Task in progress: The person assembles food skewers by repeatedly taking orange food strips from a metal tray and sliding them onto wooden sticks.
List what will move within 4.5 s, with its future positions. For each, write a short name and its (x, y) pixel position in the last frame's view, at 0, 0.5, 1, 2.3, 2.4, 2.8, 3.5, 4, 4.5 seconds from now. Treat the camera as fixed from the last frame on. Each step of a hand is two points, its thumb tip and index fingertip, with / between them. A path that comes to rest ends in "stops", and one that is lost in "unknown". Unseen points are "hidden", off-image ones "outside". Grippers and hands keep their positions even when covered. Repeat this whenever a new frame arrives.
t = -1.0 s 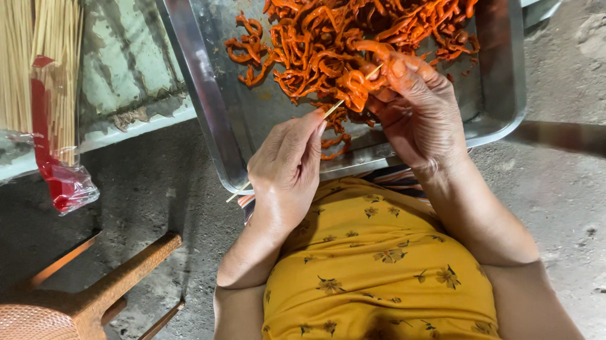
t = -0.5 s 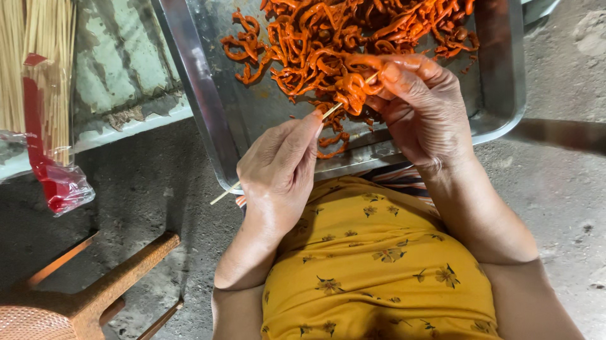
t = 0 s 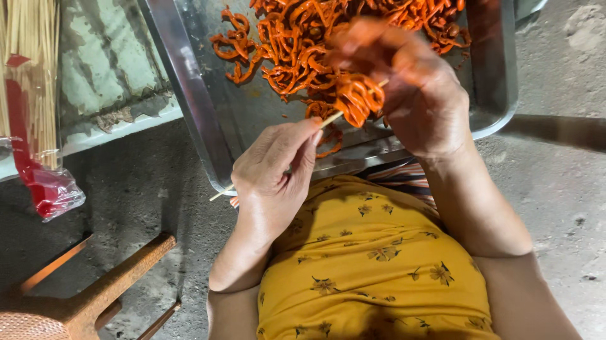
wooden skewer: (301, 138) (298, 139) (295, 132) (291, 137) (294, 134) (293, 135) (298, 136) (311, 119) (335, 105)
orange food strip: (359, 97) (362, 92) (353, 87) (353, 86) (352, 86) (351, 87) (355, 88) (359, 76) (367, 73)
left hand: (318, 132)/(314, 123) (315, 132)/(310, 122) (311, 127)/(304, 116) (312, 133)/(307, 116) (310, 131)/(306, 115) (309, 128)/(305, 113) (315, 130)/(310, 113) (315, 124)/(310, 109) (305, 140)/(302, 125)
right hand: (406, 66)/(364, 54) (392, 71)/(387, 57) (379, 80)/(390, 55) (385, 71)/(398, 55) (392, 68)/(399, 53) (389, 70)/(398, 56) (385, 77)/(388, 61) (385, 60)/(369, 42) (386, 63)/(373, 52)

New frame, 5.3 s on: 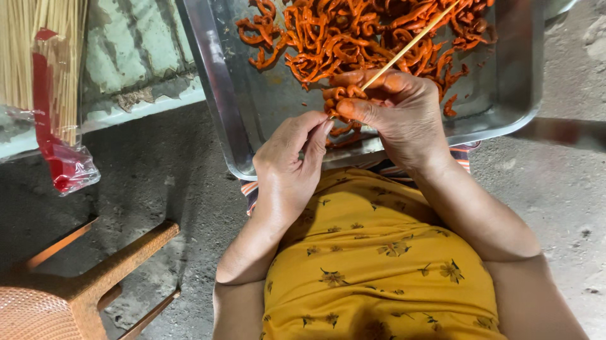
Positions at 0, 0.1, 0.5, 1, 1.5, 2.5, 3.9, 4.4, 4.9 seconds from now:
wooden skewer: (375, 78) (376, 79) (284, 61) (286, 63) (299, 71) (272, 65) (317, 94) (334, 119) (330, 124)
orange food strip: (345, 100) (347, 101) (276, 80) (280, 80) (290, 89) (268, 83) (303, 108) (318, 129) (314, 133)
orange food strip: hidden hidden hidden hidden hidden hidden (394, 87) (414, 89) (413, 92)
left hand: (328, 123)/(322, 115) (329, 123)/(323, 116) (271, 106)/(266, 101) (273, 108)/(268, 101) (282, 115)/(278, 108) (265, 105)/(261, 103) (288, 121)/(286, 116) (301, 141)/(297, 134) (297, 146)/(294, 138)
right hand: (347, 109)/(348, 79) (347, 107)/(348, 79) (441, 57)/(454, 37) (388, 108)/(392, 96) (468, 73)/(477, 47) (369, 89)/(366, 67) (403, 81)/(394, 73) (433, 66)/(419, 76) (428, 72)/(416, 73)

